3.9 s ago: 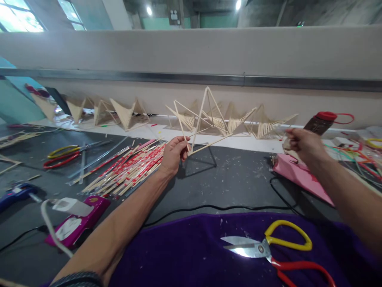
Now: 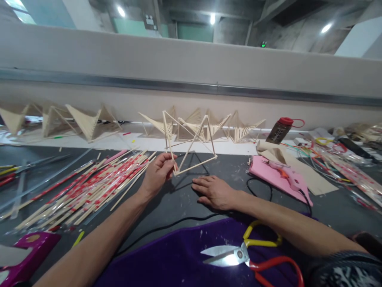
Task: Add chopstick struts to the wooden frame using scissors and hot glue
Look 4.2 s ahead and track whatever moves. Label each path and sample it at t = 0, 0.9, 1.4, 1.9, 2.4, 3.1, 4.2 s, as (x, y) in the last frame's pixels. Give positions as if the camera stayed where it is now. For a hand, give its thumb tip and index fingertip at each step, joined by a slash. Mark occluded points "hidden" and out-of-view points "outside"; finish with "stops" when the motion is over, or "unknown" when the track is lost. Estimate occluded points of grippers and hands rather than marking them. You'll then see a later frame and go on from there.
wooden chopstick frame: (191, 143) (193, 151) (188, 149) (188, 151) (188, 152) (188, 152) (183, 152)
left hand: (175, 161)/(177, 159) (181, 169)/(182, 166) (177, 167)/(177, 163) (178, 168)/(178, 165) (178, 168)/(178, 165) (178, 167)/(178, 165) (175, 167)/(175, 165)
right hand: (199, 199)/(192, 185) (230, 187)/(229, 188) (231, 189)/(226, 188) (253, 173)/(251, 171) (255, 147)/(251, 146) (255, 144)/(251, 145) (219, 165)/(218, 162)

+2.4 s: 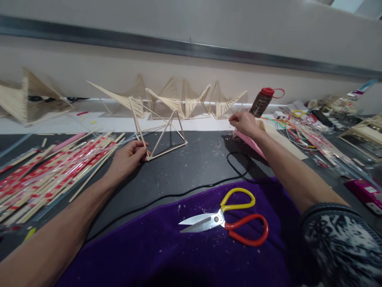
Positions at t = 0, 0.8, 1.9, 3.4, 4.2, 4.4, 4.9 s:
wooden chopstick frame: (160, 131) (160, 131) (153, 130) (152, 126) (160, 130) (156, 126) (139, 113)
left hand: (149, 149)/(150, 147) (149, 149)/(150, 146) (144, 148)/(145, 147) (142, 147)/(143, 144) (149, 149)/(150, 147) (144, 147)/(145, 144) (129, 139)/(131, 137)
right hand: (234, 122)/(231, 121) (234, 119)/(231, 121) (198, 143)/(197, 141) (206, 159)/(208, 159) (210, 152)/(209, 152) (198, 162)/(197, 163) (183, 155)/(184, 156)

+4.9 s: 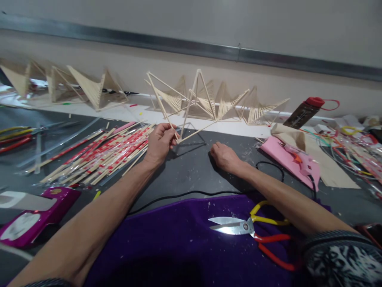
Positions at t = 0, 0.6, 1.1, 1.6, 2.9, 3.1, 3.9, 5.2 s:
wooden chopstick frame: (187, 109) (179, 100) (177, 96) (189, 106) (199, 110) (201, 111) (213, 130) (216, 143)
left hand: (175, 131)/(176, 129) (169, 127)/(170, 124) (168, 125)/(168, 121) (176, 131)/(178, 128) (185, 136)/(186, 133) (185, 136)/(186, 133) (193, 145)/(194, 143) (197, 156)/(195, 155)
right hand: (214, 153)/(213, 154) (191, 161)/(192, 162) (187, 148)/(187, 147) (238, 167)/(238, 169) (201, 185)/(192, 176) (232, 162)/(226, 158) (249, 147)/(246, 148) (247, 148)/(245, 145)

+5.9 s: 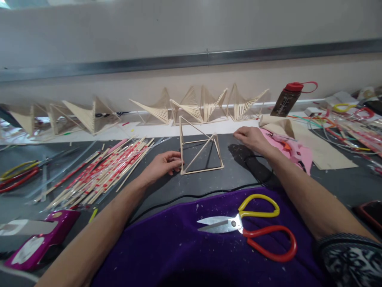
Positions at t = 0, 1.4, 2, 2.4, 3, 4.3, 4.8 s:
left hand: (183, 161)/(182, 157) (252, 124)/(251, 127) (242, 120)/(248, 124) (245, 121)/(250, 124) (248, 122)/(248, 123) outside (172, 156)/(173, 151)
right hand: (236, 135)/(234, 138) (289, 102)/(283, 106) (259, 124)/(256, 124) (245, 128)/(244, 129) (253, 124)/(250, 128) (242, 128)/(244, 129) (231, 143)/(228, 139)

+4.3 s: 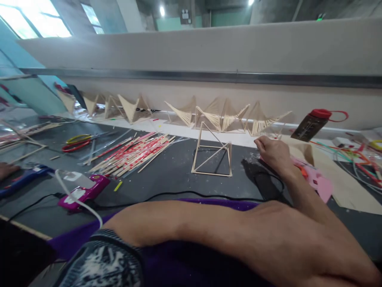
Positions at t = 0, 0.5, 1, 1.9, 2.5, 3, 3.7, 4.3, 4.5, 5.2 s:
left hand: outside (189, 152)/(190, 148) (194, 167)/(197, 159) (199, 177)/(204, 165) (200, 178)/(206, 168) (200, 174)/(204, 167) (192, 163)/(194, 161) (193, 166)/(193, 169) stops
right hand: (257, 142)/(259, 143) (244, 153)/(241, 150) (231, 170)/(227, 165) (230, 168)/(229, 168) (233, 171)/(231, 166) (235, 175)/(234, 174) (236, 162)/(234, 163) (226, 167)/(226, 171) (230, 161)/(229, 164) (229, 161)/(228, 163)

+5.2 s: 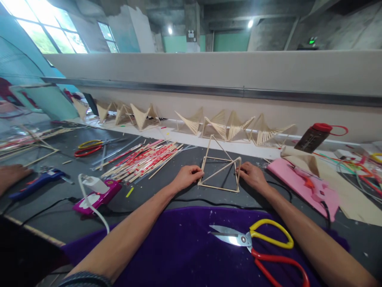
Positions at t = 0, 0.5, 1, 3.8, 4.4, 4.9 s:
wooden chopstick frame: (220, 167) (218, 166) (215, 158) (220, 174) (218, 178) (213, 175)
left hand: (205, 174)/(203, 178) (203, 171)/(202, 171) (201, 169)/(199, 170) (207, 140)/(205, 136) (198, 171)/(195, 171) (200, 177)/(198, 177)

